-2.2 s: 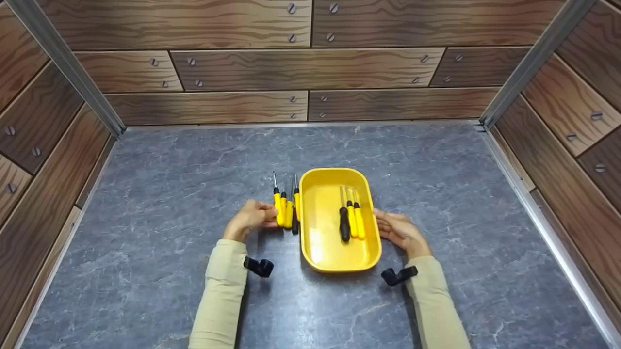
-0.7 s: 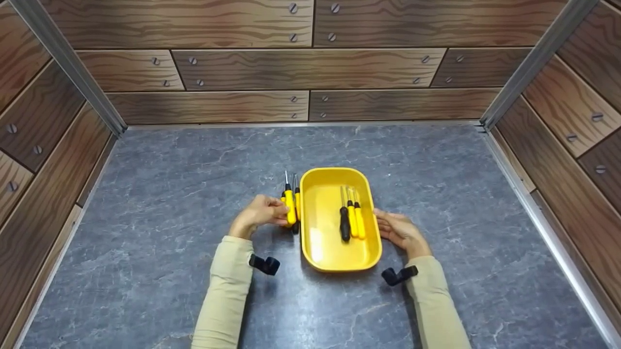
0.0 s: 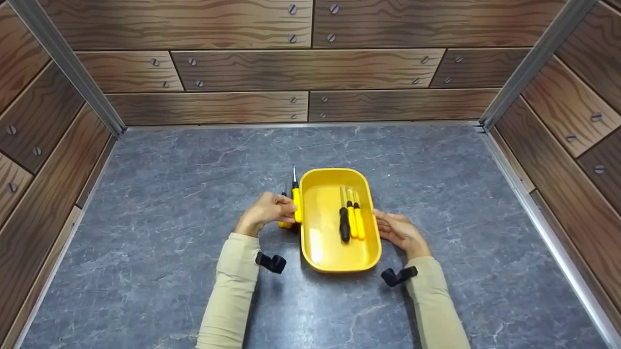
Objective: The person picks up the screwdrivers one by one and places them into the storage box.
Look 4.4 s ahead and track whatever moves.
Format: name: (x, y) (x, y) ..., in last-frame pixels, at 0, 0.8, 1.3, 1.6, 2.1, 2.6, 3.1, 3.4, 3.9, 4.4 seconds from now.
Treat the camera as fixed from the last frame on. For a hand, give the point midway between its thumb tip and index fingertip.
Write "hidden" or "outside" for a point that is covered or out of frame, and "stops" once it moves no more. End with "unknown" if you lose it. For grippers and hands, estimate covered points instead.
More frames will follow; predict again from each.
yellow screwdriver with black collar: (297, 196) (305, 193) (309, 192) (313, 191) (318, 191) (324, 194) (328, 197) (329, 199) (332, 202) (332, 206)
left hand: (307, 211) (313, 208) (319, 208) (321, 208) (326, 208) (331, 210) (336, 215) (336, 216) stops

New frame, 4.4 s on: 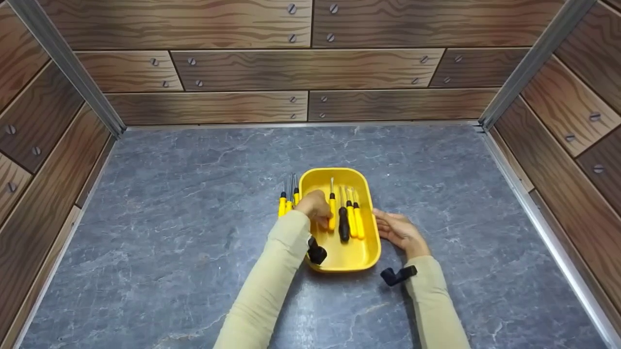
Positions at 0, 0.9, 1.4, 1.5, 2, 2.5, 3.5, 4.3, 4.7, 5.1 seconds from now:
left hand: (337, 219) (342, 222) (338, 222) (338, 221) (338, 217) (339, 215) (329, 205) (312, 201) (305, 204) (295, 205)

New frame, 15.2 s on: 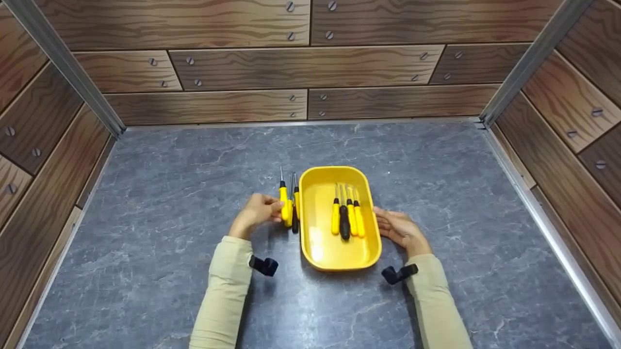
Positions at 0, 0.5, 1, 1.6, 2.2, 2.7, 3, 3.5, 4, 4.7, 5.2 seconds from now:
yellow screwdriver with black collar: (283, 194) (286, 193) (291, 191) (296, 192) (302, 189) (307, 187) (310, 189) (317, 190) (322, 192) (327, 195) (331, 197)
left hand: (293, 209) (297, 207) (301, 205) (308, 207) (313, 205) (318, 205) (320, 207) (325, 207) (330, 210) (334, 211) (337, 212)

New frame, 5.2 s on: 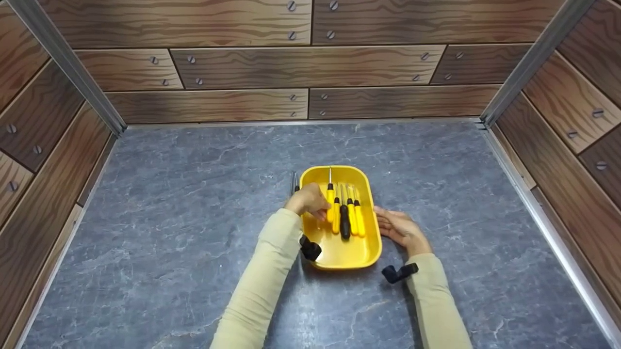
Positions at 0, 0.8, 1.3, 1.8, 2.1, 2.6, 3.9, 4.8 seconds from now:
yellow screwdriver with black collar: (331, 196) (332, 199) (330, 203) (329, 205) stops

